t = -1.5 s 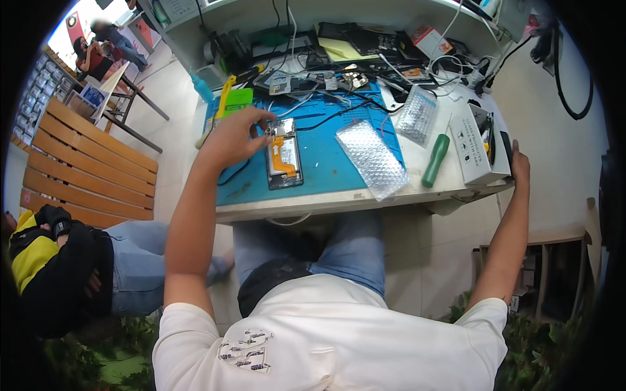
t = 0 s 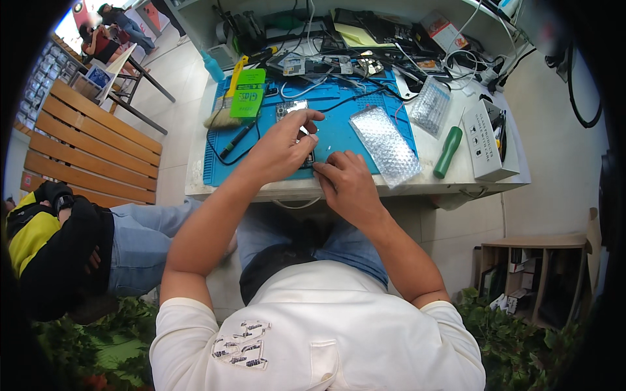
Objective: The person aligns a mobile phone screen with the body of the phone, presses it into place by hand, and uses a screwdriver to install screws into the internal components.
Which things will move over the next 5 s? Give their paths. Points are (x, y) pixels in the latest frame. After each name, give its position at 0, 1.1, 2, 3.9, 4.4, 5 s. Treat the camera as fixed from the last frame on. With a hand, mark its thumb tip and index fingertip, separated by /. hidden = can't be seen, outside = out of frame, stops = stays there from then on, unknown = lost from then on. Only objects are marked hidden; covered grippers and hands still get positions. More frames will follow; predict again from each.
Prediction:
opened phone body with orange flex cable: (295, 132) (295, 142) (299, 144) (295, 131) (294, 136) (287, 143)
black phone screen: hidden hidden (369, 124) (368, 125) (355, 123) (324, 130)
bubble wrap sleeve: (385, 146) (385, 146) (371, 126) (413, 144) stops
left hand: (313, 137)/(319, 119) (312, 128)/(323, 114) (355, 105)/(353, 105) (309, 180)/(312, 162) (277, 130)/(267, 121) (279, 144)/(274, 126)
right hand: (321, 175)/(316, 168) (321, 180)/(318, 170) (374, 149)/(392, 110) (371, 132)/(367, 125) (360, 127)/(349, 122) (330, 130)/(317, 129)

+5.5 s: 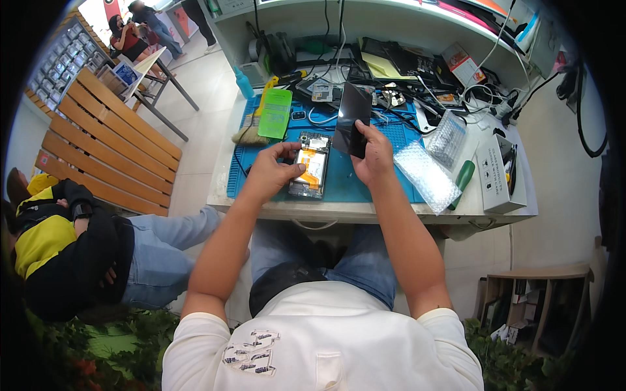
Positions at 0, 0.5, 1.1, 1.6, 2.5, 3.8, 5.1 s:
black phone screen: (352, 120) (368, 141) (367, 166) (364, 170) (350, 164) (341, 168) (340, 169)
left hand: (306, 167)/(301, 147) (294, 147)/(316, 119) (300, 150)/(327, 129) (307, 148)/(316, 132) (308, 211)/(319, 197) (307, 204)/(318, 195) (297, 201)/(318, 196)
right hand: (358, 121)/(355, 118) (375, 143)/(362, 136) (374, 170)/(365, 158) (370, 173)/(362, 164) (352, 174)/(348, 168) (341, 177)/(347, 178) (343, 180)/(352, 172)

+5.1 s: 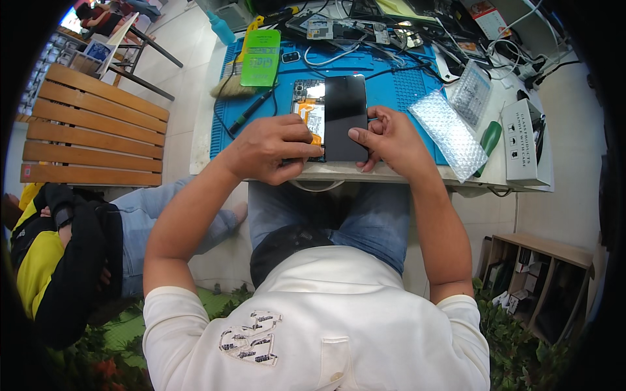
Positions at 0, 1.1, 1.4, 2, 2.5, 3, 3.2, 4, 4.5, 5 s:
right hand: (350, 132)/(360, 121) (350, 133)/(357, 124) (351, 134)/(359, 123) (351, 134)/(357, 125) (351, 134)/(359, 124) (350, 134)/(358, 124) (350, 133)/(358, 124) (351, 134)/(361, 125) (351, 133)/(363, 121) (355, 130)/(373, 112)

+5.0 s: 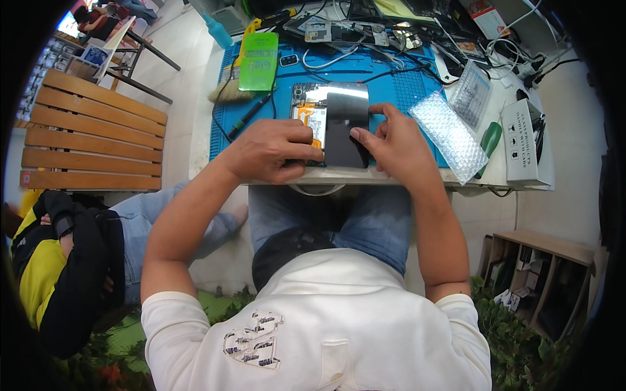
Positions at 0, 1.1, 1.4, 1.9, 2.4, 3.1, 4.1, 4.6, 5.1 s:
black charging cable: (223, 132) (223, 132) (223, 132) (223, 132) (223, 132) (223, 132) (259, 131) (263, 129) (242, 193)
left hand: (297, 163)/(318, 159) (293, 113)/(300, 106) (297, 112)/(301, 107) (289, 113)/(300, 106) (287, 109)/(298, 104) (292, 114)/(299, 107) (263, 124)/(260, 121) (281, 85)/(266, 86) (277, 172)/(271, 170)
right hand: (355, 133)/(373, 115) (362, 135)/(364, 125) (362, 135)/(363, 125) (367, 130)/(369, 121) (370, 129)/(370, 121) (370, 132)/(372, 122) (322, 146)/(322, 133) (282, 234)/(281, 224) (321, 137)/(312, 135)

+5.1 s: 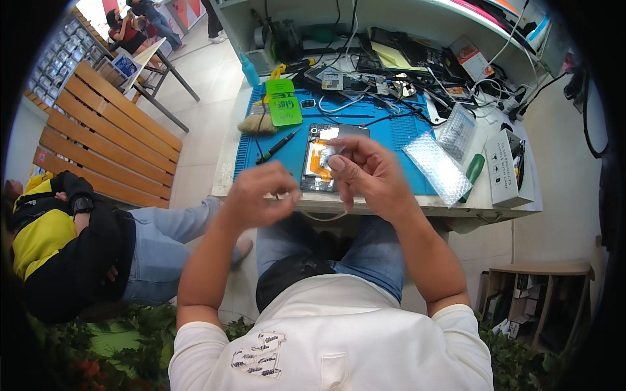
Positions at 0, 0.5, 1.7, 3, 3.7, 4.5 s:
black charging cable: (274, 194) (302, 215) (313, 201) (314, 208) stops
black and green precision screwdriver: (277, 148) (277, 148) (277, 148) (277, 148) (283, 140) (293, 146)
left hand: (294, 192)/(290, 190) (310, 214)/(305, 213) (312, 201)/(297, 204) (324, 175)/(331, 140) (279, 140)/(283, 127) (305, 145)/(305, 148)
right hand: (334, 161)/(326, 162) (324, 178)/(324, 178) (334, 161)/(331, 155) (353, 183)/(362, 181) (398, 155)/(394, 153) (346, 158)/(345, 142)

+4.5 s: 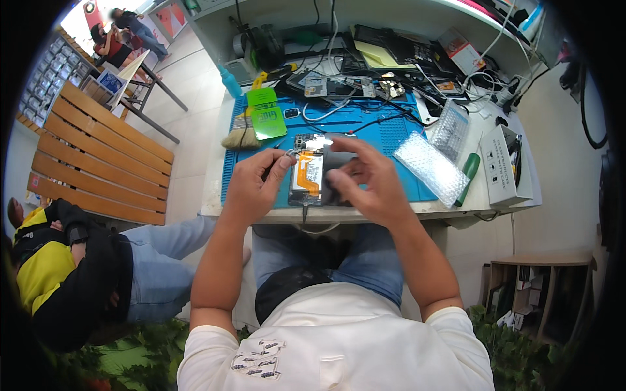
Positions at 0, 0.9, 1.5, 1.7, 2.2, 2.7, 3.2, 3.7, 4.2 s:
black and green precision screwdriver: (276, 163) (259, 156) (265, 163) (267, 163) (267, 161) (262, 162) (272, 162) (267, 158) (266, 156)
left hand: (289, 159)/(290, 161) (261, 164)/(248, 161) (278, 156)/(276, 154) (277, 157)/(278, 150) (274, 159)/(276, 149) (268, 160)/(270, 153) (279, 158)/(281, 148) (276, 156)/(276, 146) (273, 155)/(274, 146)
right hand: (332, 171)/(330, 153) (405, 140)/(402, 137) (406, 134)/(397, 123) (404, 138)/(391, 116) (390, 174)/(380, 164) (384, 188)/(360, 171) (391, 179)/(374, 167) (388, 177)/(374, 167) (383, 176)/(363, 164)

